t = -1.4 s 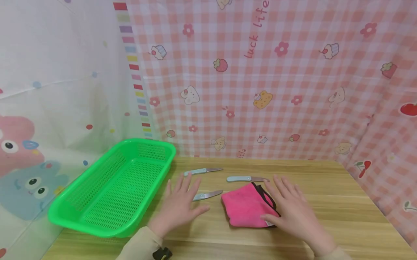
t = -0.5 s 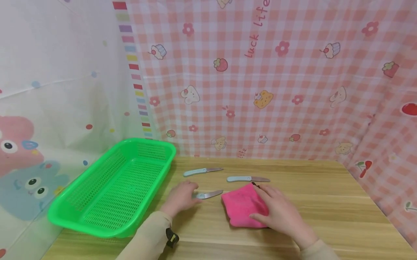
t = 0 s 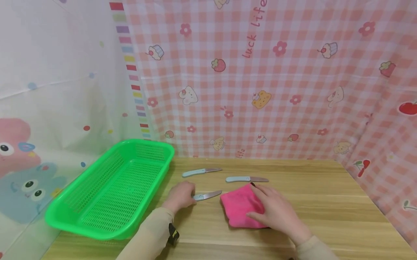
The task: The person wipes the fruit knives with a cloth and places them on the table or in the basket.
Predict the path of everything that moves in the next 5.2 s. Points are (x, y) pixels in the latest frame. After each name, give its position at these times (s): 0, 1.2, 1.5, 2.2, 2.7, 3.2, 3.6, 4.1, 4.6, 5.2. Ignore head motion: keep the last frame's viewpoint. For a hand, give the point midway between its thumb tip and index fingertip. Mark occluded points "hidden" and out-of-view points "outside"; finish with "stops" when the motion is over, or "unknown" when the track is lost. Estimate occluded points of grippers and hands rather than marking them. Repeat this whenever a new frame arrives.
fruit knife with light blue handle: (203, 196) (203, 195) (203, 195) (202, 193) (202, 192) (205, 190) (206, 189) (208, 187) (214, 181) (217, 184)
pink cloth with black trim: (246, 207) (246, 207) (246, 207) (246, 207) (246, 207) (240, 213) (241, 215) (244, 210) (241, 199) (237, 198)
left hand: (194, 197) (194, 196) (194, 195) (195, 195) (196, 195) (199, 193) (201, 192) (203, 190) (208, 186) (212, 186)
right hand: (245, 197) (239, 194) (239, 195) (235, 200) (233, 204) (232, 207) (235, 206) (238, 198) (234, 187) (229, 183)

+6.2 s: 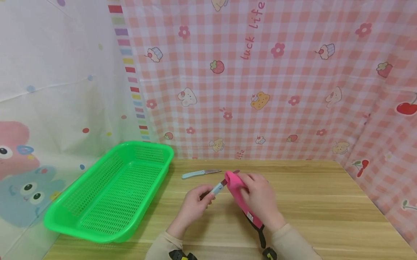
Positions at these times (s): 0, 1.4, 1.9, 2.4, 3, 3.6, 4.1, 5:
pink cloth with black trim: (242, 198) (248, 199) (239, 202) (238, 203) (237, 203) (245, 196) (251, 195) (243, 202)
right hand: (234, 179) (241, 179) (232, 183) (230, 185) (230, 184) (238, 176) (244, 174) (236, 181)

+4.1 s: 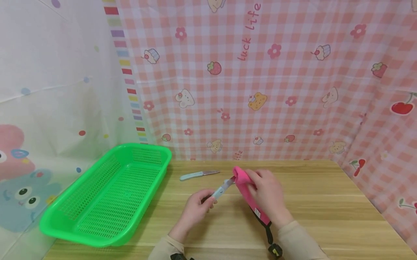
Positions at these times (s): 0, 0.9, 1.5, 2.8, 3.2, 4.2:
fruit knife with light blue handle: (221, 190) (217, 187) (216, 192) (221, 188) (217, 184) (215, 178)
pink cloth with black trim: (249, 196) (241, 203) (236, 204) (252, 197) (254, 197) (262, 203)
left hand: (215, 193) (212, 190) (216, 191) (214, 192) (211, 189) (211, 182)
right hand: (242, 174) (234, 182) (228, 186) (245, 176) (248, 177) (258, 181)

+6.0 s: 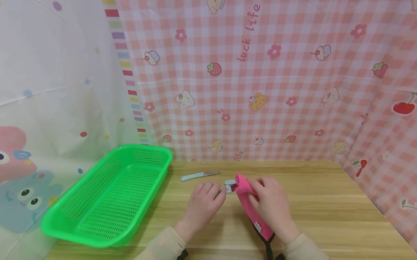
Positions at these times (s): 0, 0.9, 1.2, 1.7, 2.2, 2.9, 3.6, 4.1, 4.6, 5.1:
pink cloth with black trim: (251, 207) (259, 203) (250, 204) (244, 206) (250, 203) (262, 199) (252, 200) (244, 206) (250, 205) (260, 201)
left hand: (222, 188) (218, 186) (218, 183) (221, 182) (221, 183) (219, 184) (217, 180) (222, 184) (221, 186) (219, 185)
right hand: (245, 184) (253, 179) (246, 181) (239, 182) (244, 180) (256, 175) (248, 177) (238, 184) (244, 181) (255, 178)

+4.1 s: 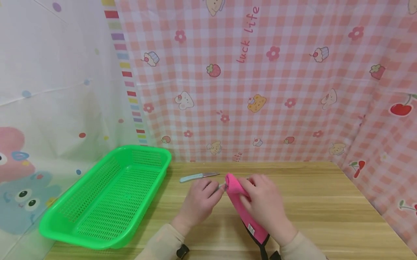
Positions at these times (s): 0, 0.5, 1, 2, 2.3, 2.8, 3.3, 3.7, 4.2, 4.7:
fruit knife with light blue handle: (224, 186) (227, 187) (226, 187) (208, 165) (187, 150) (153, 145) (129, 154) (121, 162) (120, 176) (117, 185)
pink cloth with black trim: (243, 207) (249, 206) (259, 202) (273, 200) (277, 203) (282, 205) (284, 206) stops
left hand: (221, 185) (220, 187) (218, 186) (199, 167) (181, 153) (149, 149) (130, 155) (122, 163) (120, 176) (117, 183)
right hand: (237, 185) (243, 182) (254, 179) (271, 180) (274, 181) (280, 183) (281, 185) stops

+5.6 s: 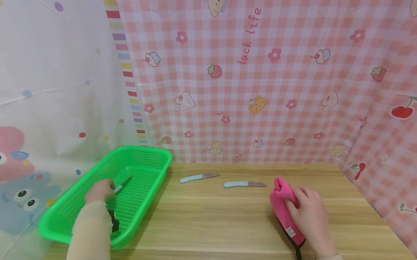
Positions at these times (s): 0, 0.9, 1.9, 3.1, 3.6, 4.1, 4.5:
left hand: (117, 189) (131, 165) (196, 158) (239, 176) (241, 180) (239, 185) (239, 186)

